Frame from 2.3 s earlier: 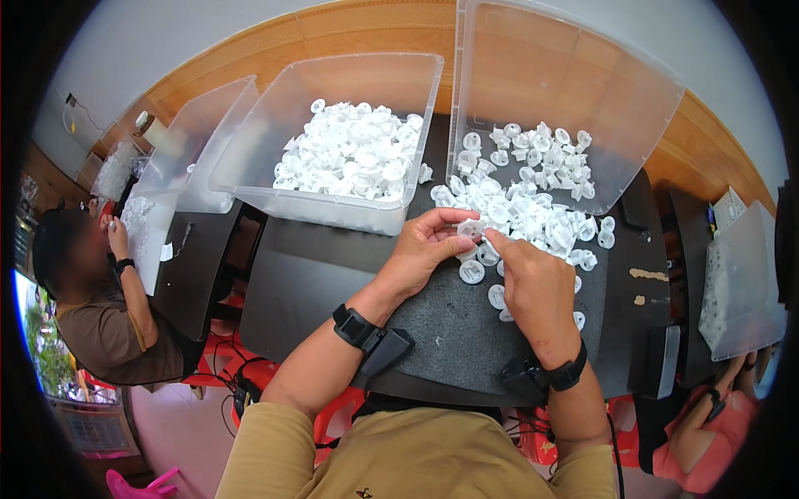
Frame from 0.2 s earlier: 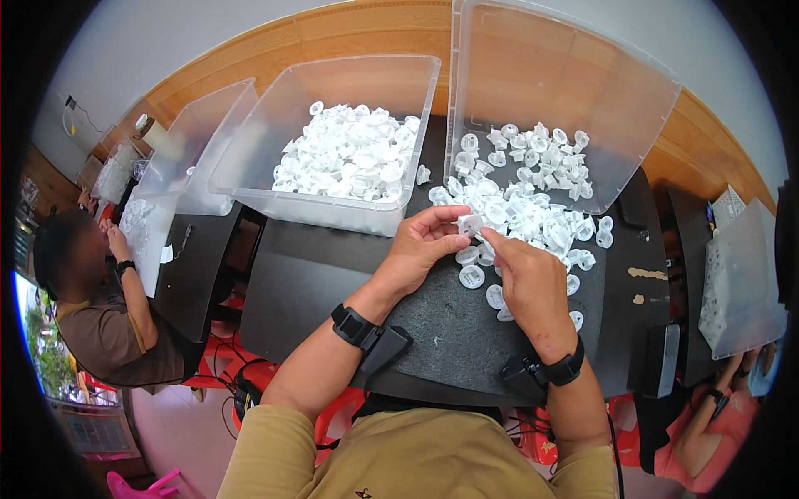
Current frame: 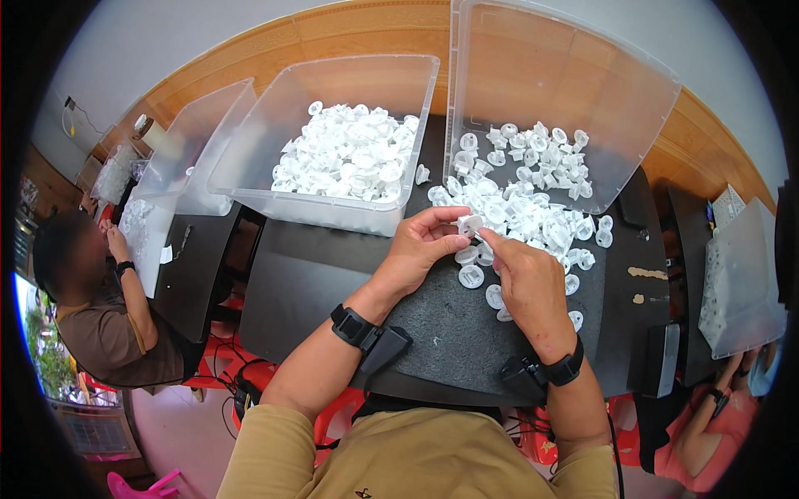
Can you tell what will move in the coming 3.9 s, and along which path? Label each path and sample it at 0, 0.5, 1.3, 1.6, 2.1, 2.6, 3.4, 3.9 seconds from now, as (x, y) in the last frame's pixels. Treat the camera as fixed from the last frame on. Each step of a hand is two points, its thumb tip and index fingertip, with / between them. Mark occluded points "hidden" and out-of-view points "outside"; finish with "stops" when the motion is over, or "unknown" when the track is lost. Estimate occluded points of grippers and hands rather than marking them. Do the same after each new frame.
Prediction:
thin metal file with dark handle: (478, 233) (478, 240) (478, 236) (475, 236) (520, 232) (520, 223) (513, 221) (480, 232)
translucent white plastic cap: (469, 226) (473, 234) (472, 228) (472, 228) (491, 240) (492, 239) (481, 227) (468, 224)
left hand: (465, 241)/(466, 212) (466, 248)/(472, 221) (466, 244)/(470, 217) (466, 245)/(470, 218) (483, 251)/(489, 223) (485, 250)/(488, 222) (475, 242)/(476, 213) (467, 239)/(466, 211)
right hand: (502, 256)/(487, 233) (507, 263)/(489, 242) (501, 263)/(487, 236) (499, 263)/(485, 236) (502, 249)/(500, 227) (504, 247)/(501, 232) (506, 240)/(499, 226) (503, 257)/(489, 234)

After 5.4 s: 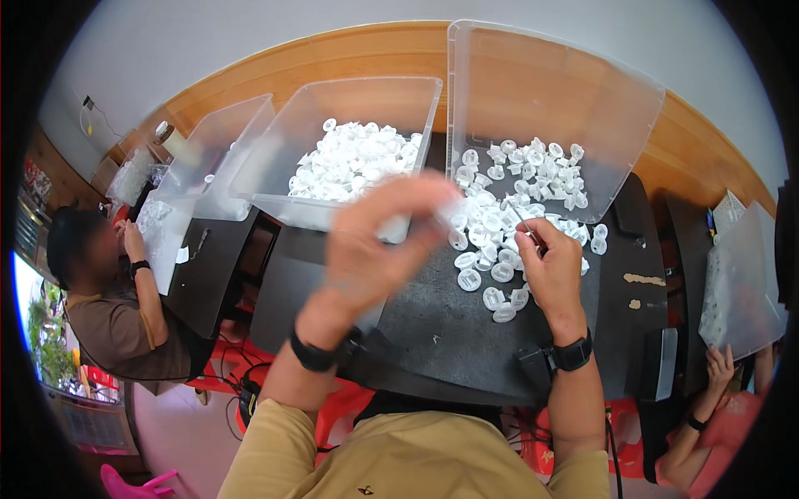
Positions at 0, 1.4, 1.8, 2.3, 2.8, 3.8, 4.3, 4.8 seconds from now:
thin metal file with dark handle: (526, 226) (506, 234) (500, 238) (499, 240) (500, 239) (498, 242) (505, 233) (505, 237)
translucent white plastic cap: (469, 279) (482, 250) (479, 249) (480, 252) (479, 255) (476, 252) (483, 243) (479, 243)
left hand: (430, 218)/(436, 181) (480, 251)/(485, 237) (478, 251)/(483, 239) (478, 253)/(483, 242) (476, 255)/(484, 246) (475, 251)/(484, 241) (474, 246)/(479, 232) (478, 252)/(483, 234)
right hand: (517, 240)/(519, 232) (493, 250)/(496, 251) (489, 256)/(495, 252) (490, 259)/(496, 255) (490, 261)/(492, 251) (485, 263)/(492, 255) (491, 251)/(493, 252) (484, 255)/(485, 259)

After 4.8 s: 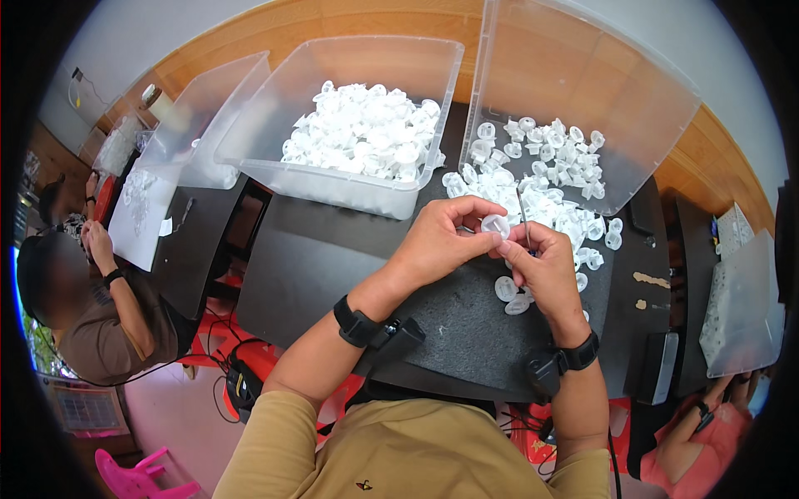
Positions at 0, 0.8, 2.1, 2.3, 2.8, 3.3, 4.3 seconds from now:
thin metal file with dark handle: (526, 223) (521, 225) (519, 228) (516, 229) (528, 218) (509, 222) (497, 222)
translucent white plastic cap: (496, 227) (491, 229) (492, 231) (490, 233) (500, 226) (483, 212) (482, 215)
left hand: (495, 238)/(501, 217) (487, 235)/(498, 215) (491, 228)/(498, 222) (487, 232)/(495, 222) (497, 241)/(504, 212) (479, 223)/(482, 202) (481, 226)/(481, 201)
right hand: (500, 241)/(501, 245) (494, 245)/(495, 247) (493, 248)/(492, 248) (493, 249)/(493, 252) (505, 240)/(502, 241) (523, 239)/(512, 228) (512, 243)/(501, 225)

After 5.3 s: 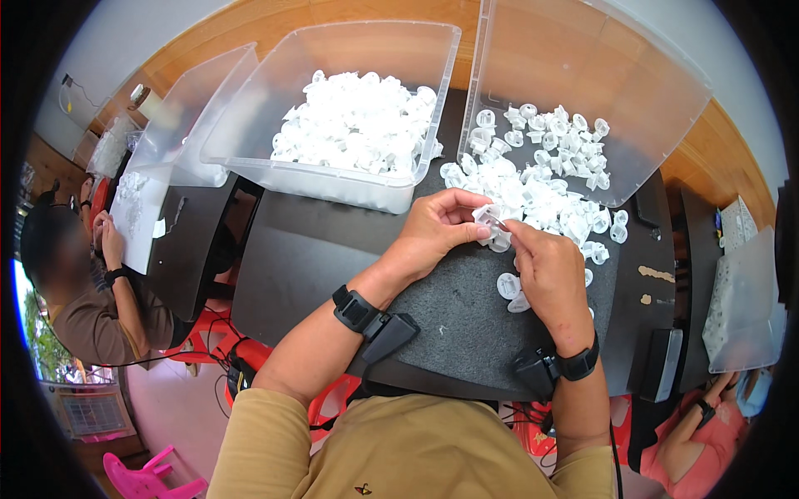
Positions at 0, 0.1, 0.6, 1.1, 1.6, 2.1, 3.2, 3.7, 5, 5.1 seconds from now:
thin metal file with dark handle: (501, 222) (506, 222) (500, 222) (501, 226) (524, 221) (529, 203) (491, 221) (494, 220) (515, 234) (524, 230)
right hand: (517, 238)/(510, 226) (522, 239)/(515, 225) (516, 238)/(510, 227) (518, 242)/(510, 231) (532, 248)/(531, 233) (514, 222)/(513, 220) (510, 245)/(499, 223) (512, 242)/(503, 220) (531, 247)/(525, 225) (534, 247)/(529, 220)

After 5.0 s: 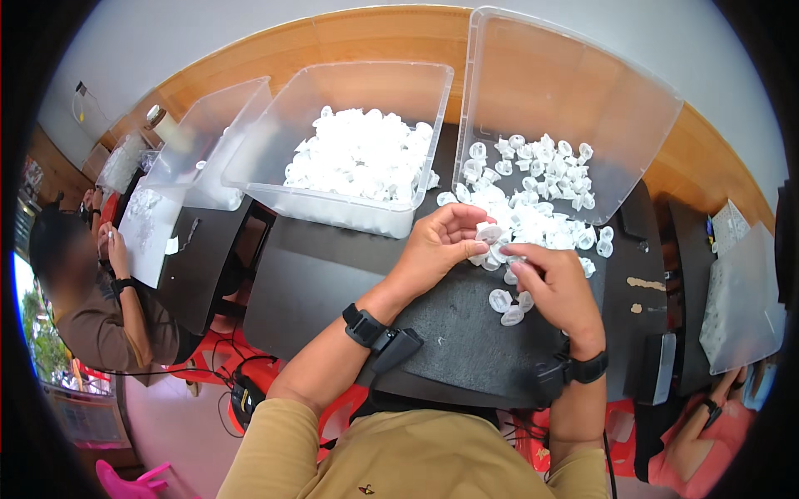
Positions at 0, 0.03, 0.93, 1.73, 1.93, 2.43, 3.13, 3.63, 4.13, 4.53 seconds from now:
thin metal file with dark handle: (504, 251) (512, 246) (575, 216) (530, 235) (528, 229) (525, 231) (517, 237) stops
translucent white plastic cap: hidden hidden hidden (501, 240) (501, 238) (498, 248) (492, 252) stops
left hand: (484, 246)/(486, 216) (486, 247)/(487, 217) (405, 151)/(404, 109) (491, 237)/(489, 231) (495, 243)/(495, 229) (495, 256)/(498, 228) (491, 252)/(492, 244) stops
right hand: (520, 262)/(513, 242) (522, 262)/(517, 238) (555, 219)/(548, 206) (509, 251)/(507, 229) (509, 248)/(507, 233) (509, 250)/(511, 239) (503, 259)/(505, 249) stops

